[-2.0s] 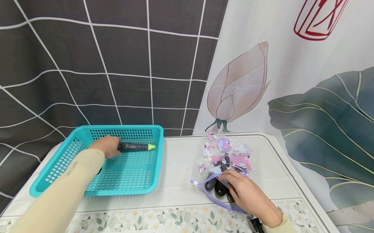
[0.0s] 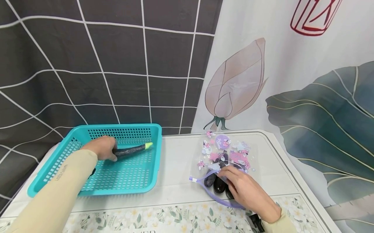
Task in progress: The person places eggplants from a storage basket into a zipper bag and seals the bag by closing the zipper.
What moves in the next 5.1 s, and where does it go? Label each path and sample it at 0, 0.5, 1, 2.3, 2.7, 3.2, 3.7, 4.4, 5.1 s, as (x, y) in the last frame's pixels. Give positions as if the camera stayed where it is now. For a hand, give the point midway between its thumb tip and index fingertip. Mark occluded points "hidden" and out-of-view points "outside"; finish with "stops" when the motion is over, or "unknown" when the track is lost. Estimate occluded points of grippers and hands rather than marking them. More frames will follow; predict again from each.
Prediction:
dark eggplant with green stem: (129, 151) (130, 149) (132, 144) (160, 175) (172, 183) (183, 193) (191, 196) (200, 192) (204, 185)
left hand: (117, 159) (118, 157) (122, 155) (147, 184) (159, 193) (172, 206) (180, 213) (197, 211) (203, 206)

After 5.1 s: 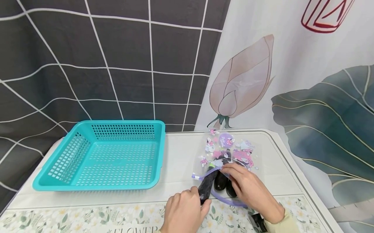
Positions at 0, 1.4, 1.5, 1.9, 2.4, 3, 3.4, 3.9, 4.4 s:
dark eggplant with green stem: (207, 183) (209, 173) (209, 172) (209, 172) (209, 170) (208, 169) stops
left hand: (206, 204) (210, 188) (210, 188) (210, 185) (208, 186) (207, 182) (205, 180) (201, 183) (195, 178)

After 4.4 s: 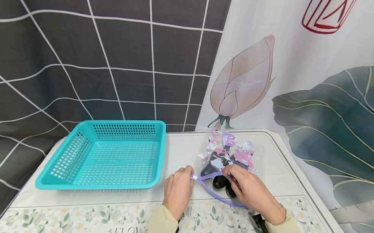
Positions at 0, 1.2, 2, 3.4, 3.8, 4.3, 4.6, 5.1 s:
right hand: (230, 178) (214, 179) (200, 176) (202, 177) (202, 179) (203, 180) (203, 180) (206, 181)

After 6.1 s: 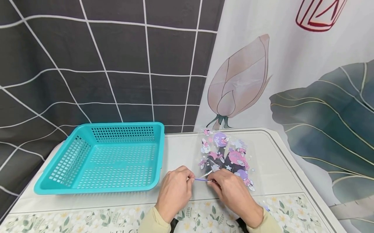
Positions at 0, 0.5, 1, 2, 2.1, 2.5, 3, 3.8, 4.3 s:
right hand: (211, 183) (214, 183) (216, 183) (221, 184) (222, 184) (224, 184) (226, 185) (230, 187) (232, 187)

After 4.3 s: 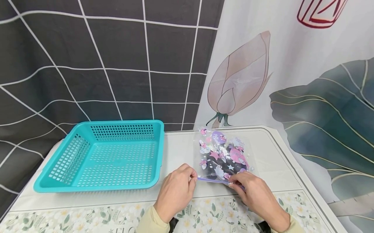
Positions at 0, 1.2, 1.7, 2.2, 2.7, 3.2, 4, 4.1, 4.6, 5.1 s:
right hand: (232, 185) (237, 188) (238, 189) (241, 189) (245, 191) (247, 191) (251, 190) (252, 190) (256, 189) (260, 191)

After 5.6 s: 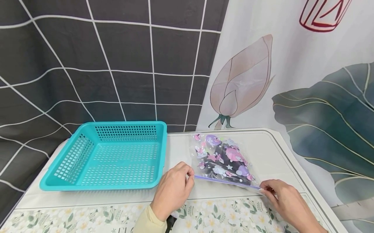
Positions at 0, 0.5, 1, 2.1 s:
left hand: (194, 178) (194, 178) (193, 178) (194, 201)

